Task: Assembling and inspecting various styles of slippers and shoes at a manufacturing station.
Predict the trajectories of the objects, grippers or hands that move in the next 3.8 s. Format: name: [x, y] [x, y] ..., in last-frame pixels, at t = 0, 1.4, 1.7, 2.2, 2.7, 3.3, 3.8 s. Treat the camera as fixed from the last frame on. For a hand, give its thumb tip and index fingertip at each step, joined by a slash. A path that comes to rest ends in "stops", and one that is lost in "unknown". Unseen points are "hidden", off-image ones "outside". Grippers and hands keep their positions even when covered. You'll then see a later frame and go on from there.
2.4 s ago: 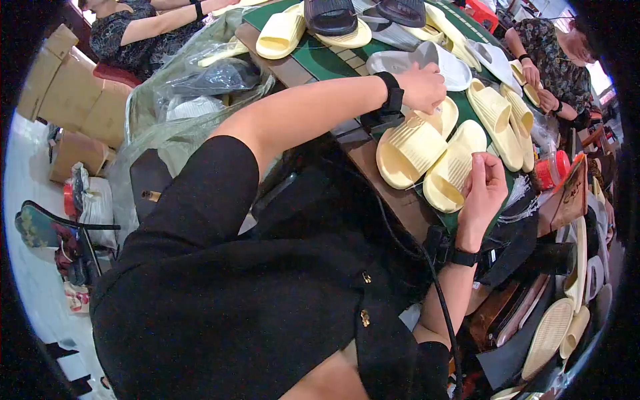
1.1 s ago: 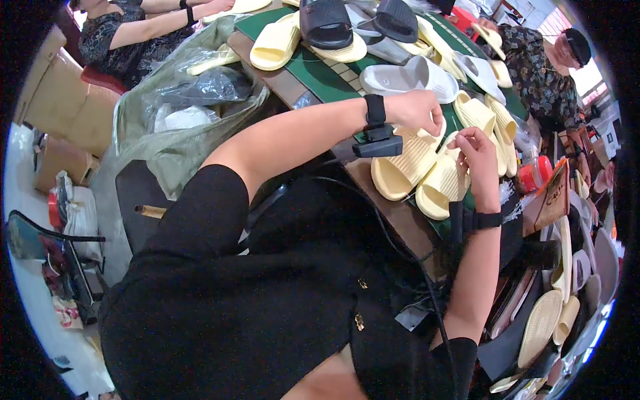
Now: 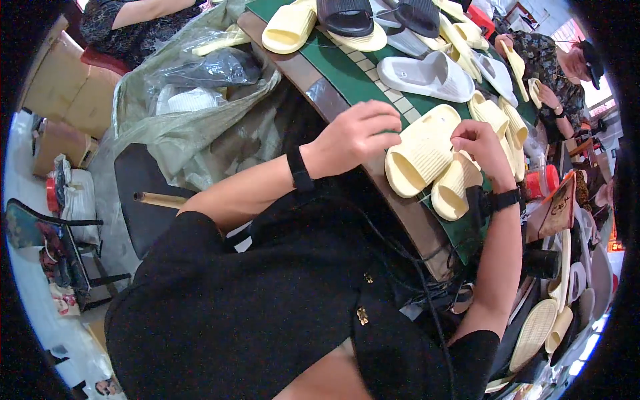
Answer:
pale yellow ribbed slipper: [422, 150] [425, 152] [427, 151] [434, 147] [436, 134] stops
left hand: [384, 144]/[393, 138] [396, 163]/[405, 163] [399, 168]/[406, 168] [417, 178]/[422, 174] [435, 144]/[434, 139] [427, 151]/[430, 148] [426, 149]/[431, 149]
right hand: [455, 143]/[456, 144] [442, 150]/[439, 141] [435, 151]/[432, 141] [439, 139]/[436, 135] [468, 153]/[468, 158] [443, 160]/[444, 161] [440, 159]/[441, 159]

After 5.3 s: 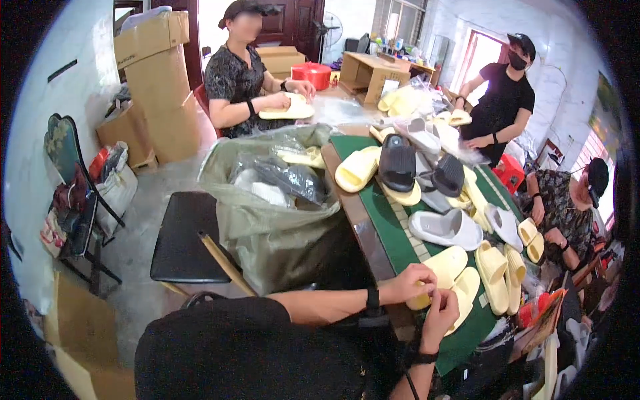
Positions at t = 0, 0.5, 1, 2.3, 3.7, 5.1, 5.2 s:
pale yellow ribbed slipper: [440, 272] [440, 272] [440, 272] [440, 272] [440, 272] [451, 172] [453, 152]
pale yellow ribbed slipper: [462, 297] [462, 297] [462, 297] [462, 297] [462, 297] [479, 213] [483, 194]
left hand: [434, 288]/[431, 286] [430, 280]/[432, 278] [428, 282]/[428, 282] [427, 282]/[428, 280] [491, 302]/[492, 302] [480, 229]/[474, 217] [480, 202]/[474, 190]
right hand: [438, 292]/[436, 295] [435, 290]/[435, 290] [431, 292]/[433, 292] [431, 290]/[432, 289] [470, 324]/[477, 313] outside outside

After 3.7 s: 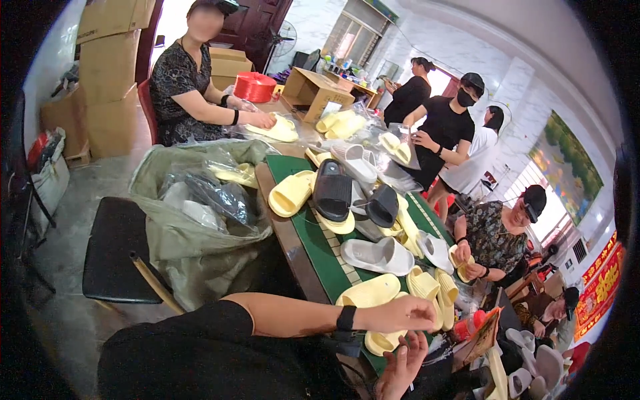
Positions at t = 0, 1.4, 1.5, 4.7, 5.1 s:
pale yellow ribbed slipper: [368, 294] [388, 205] [391, 186] hidden hidden
pale yellow ribbed slipper: [386, 334] [413, 245] [418, 228] hidden hidden
pale yellow ribbed slipper: hidden hidden hidden [556, 266] [439, 278]
pale yellow ribbed slipper: hidden hidden hidden [472, 314] [407, 325]
left hand: [430, 327]/[430, 326] [414, 260]/[408, 248] [415, 235]/[410, 224] [334, 312]/[344, 303] [338, 299]/[350, 283]
right hand: [410, 346]/[415, 335] outside outside [587, 290]/[582, 289] [437, 316]/[438, 306]

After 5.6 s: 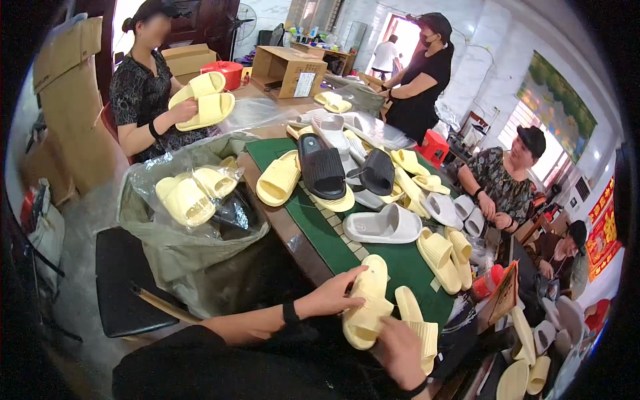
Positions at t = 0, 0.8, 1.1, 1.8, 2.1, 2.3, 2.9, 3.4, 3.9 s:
pale yellow ribbed slipper: [367, 302] [383, 281] [380, 280] [390, 277] stops
pale yellow ribbed slipper: [417, 328] [428, 297] [413, 301] stops
thin plastic loop fastener: hidden hidden hidden [505, 249] [507, 232] [503, 232] [512, 233] [487, 244] [436, 267]
left hand: [366, 301]/[368, 268] [381, 267]/[382, 260] [380, 267]/[384, 260] [385, 264]/[394, 252] [360, 273]/[367, 267] [358, 277]/[363, 272] stops
right hand: [381, 341]/[383, 334] [439, 296]/[439, 296] [453, 300]/[454, 298] [510, 252]/[508, 248] [515, 231]/[512, 228] [509, 233]/[506, 231] [518, 231]/[517, 227] [493, 244]/[492, 242] [440, 265]/[440, 267]

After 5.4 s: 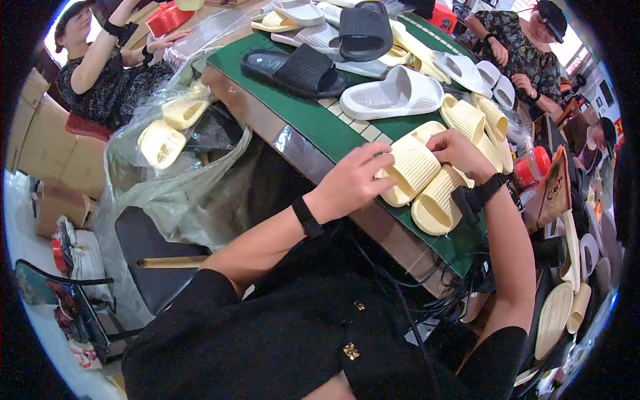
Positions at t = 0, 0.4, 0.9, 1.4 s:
left hand: [382, 186]/[391, 179] [398, 197]/[402, 192] [401, 207]/[409, 200] [411, 206]/[412, 200]

